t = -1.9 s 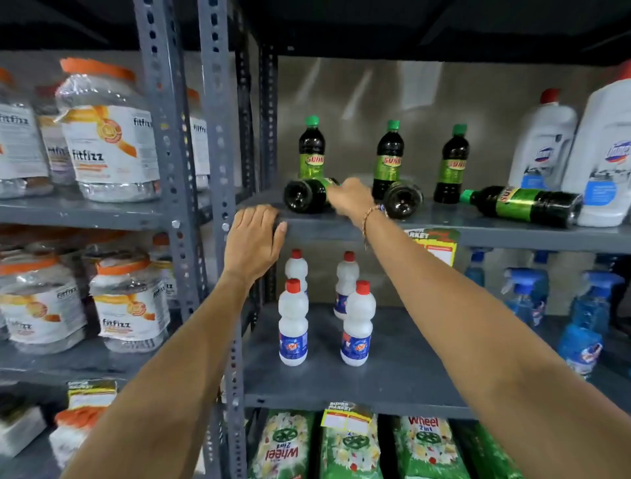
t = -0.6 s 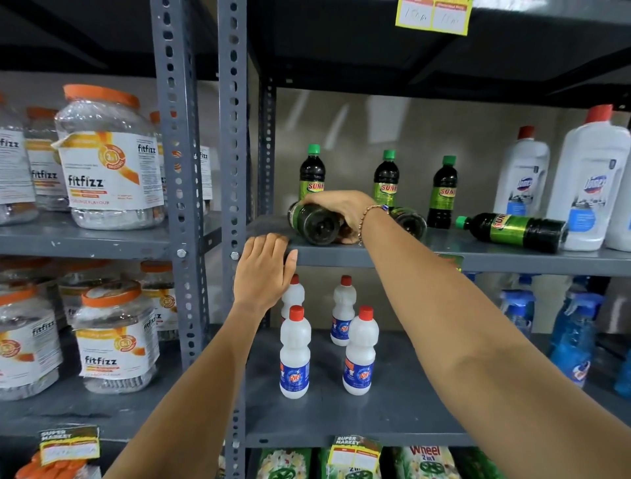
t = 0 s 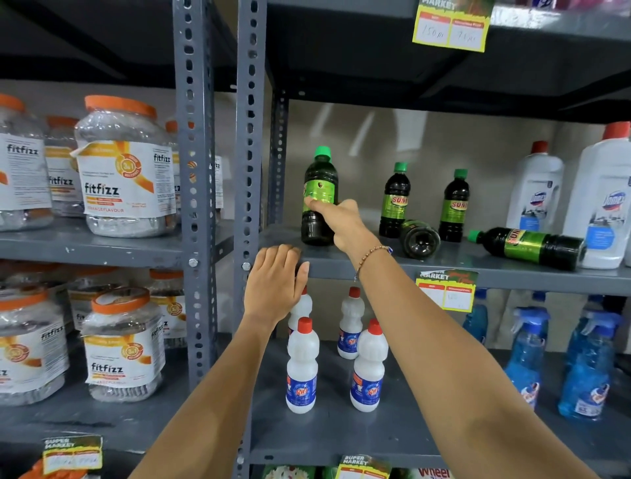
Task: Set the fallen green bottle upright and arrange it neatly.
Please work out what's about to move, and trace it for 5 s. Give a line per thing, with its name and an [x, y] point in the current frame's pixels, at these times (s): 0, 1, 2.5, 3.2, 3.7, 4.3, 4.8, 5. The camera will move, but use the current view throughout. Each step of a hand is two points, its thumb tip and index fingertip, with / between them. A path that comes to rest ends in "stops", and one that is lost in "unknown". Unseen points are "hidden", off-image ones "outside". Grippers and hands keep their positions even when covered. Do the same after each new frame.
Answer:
left hand: [303, 258]/[291, 256] [302, 258]/[292, 250] [298, 264]/[292, 246] [303, 245]/[300, 244] [307, 217]/[297, 212] [321, 225]/[310, 209] [325, 232]/[312, 213] [324, 232]/[311, 212]
right hand: [296, 201]/[317, 207] [304, 231]/[333, 220] [313, 240]/[340, 223] [305, 235]/[343, 222] [309, 235]/[344, 224] [318, 242]/[329, 231] [323, 247]/[332, 236] [322, 247]/[330, 236]

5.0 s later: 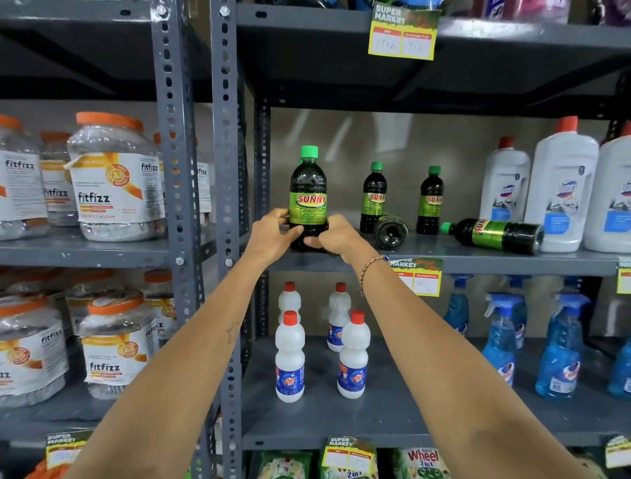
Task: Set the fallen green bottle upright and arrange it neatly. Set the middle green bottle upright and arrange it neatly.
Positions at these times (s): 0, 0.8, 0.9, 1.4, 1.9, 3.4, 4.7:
dark Sunny bottle with green cap and label: [389, 232] [389, 232] [393, 233] [411, 237] [390, 214] [384, 202] [386, 203]
left hand: [302, 228]/[291, 211] [330, 226]/[327, 214] [357, 237]/[350, 226] [368, 261]/[353, 253] [366, 262]/[351, 249] [364, 264]/[352, 253] [368, 246]/[354, 246]
right hand: [302, 242]/[311, 233] [357, 208]/[364, 208] [371, 215]/[385, 208] [391, 232]/[403, 224] [382, 217]/[403, 210] [376, 231]/[398, 219] [380, 239]/[395, 229]

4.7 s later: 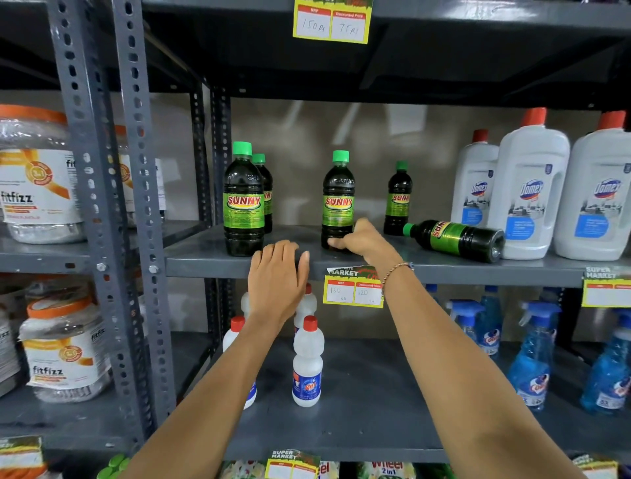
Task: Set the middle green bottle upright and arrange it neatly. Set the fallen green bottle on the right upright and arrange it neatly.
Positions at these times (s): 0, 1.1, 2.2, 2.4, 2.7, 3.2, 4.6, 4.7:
dark Sunny bottle with green cap and label: [455, 239] [455, 239] [455, 239] [455, 239] [456, 241] [449, 241] [428, 205] [427, 205]
left hand: [302, 252]/[293, 250] [336, 245]/[326, 230] [372, 232]/[367, 225] [420, 260]/[408, 244] [416, 274]/[398, 263] [418, 268]/[396, 267] [416, 268]/[399, 260] [416, 270]/[400, 260]
right hand: [326, 242]/[348, 230] [348, 240]/[352, 231] [421, 222]/[422, 215] [473, 223]/[474, 219] [484, 220]/[474, 216] [436, 224]/[446, 221] [409, 241]/[434, 221] [414, 242]/[433, 224]

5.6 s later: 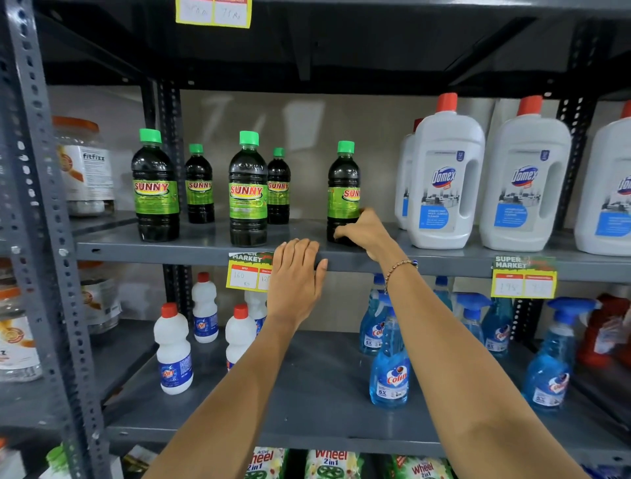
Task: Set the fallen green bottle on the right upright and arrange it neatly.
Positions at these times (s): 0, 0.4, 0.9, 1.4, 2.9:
left hand: [320, 259]/[310, 248] [320, 258]/[311, 246] [325, 254]/[312, 250] [339, 233]/[329, 225] [267, 197]/[267, 202]
right hand: [329, 237]/[353, 220] [322, 234]/[355, 218] [327, 233]/[357, 215] [352, 230]/[351, 226] [333, 220]/[326, 218]

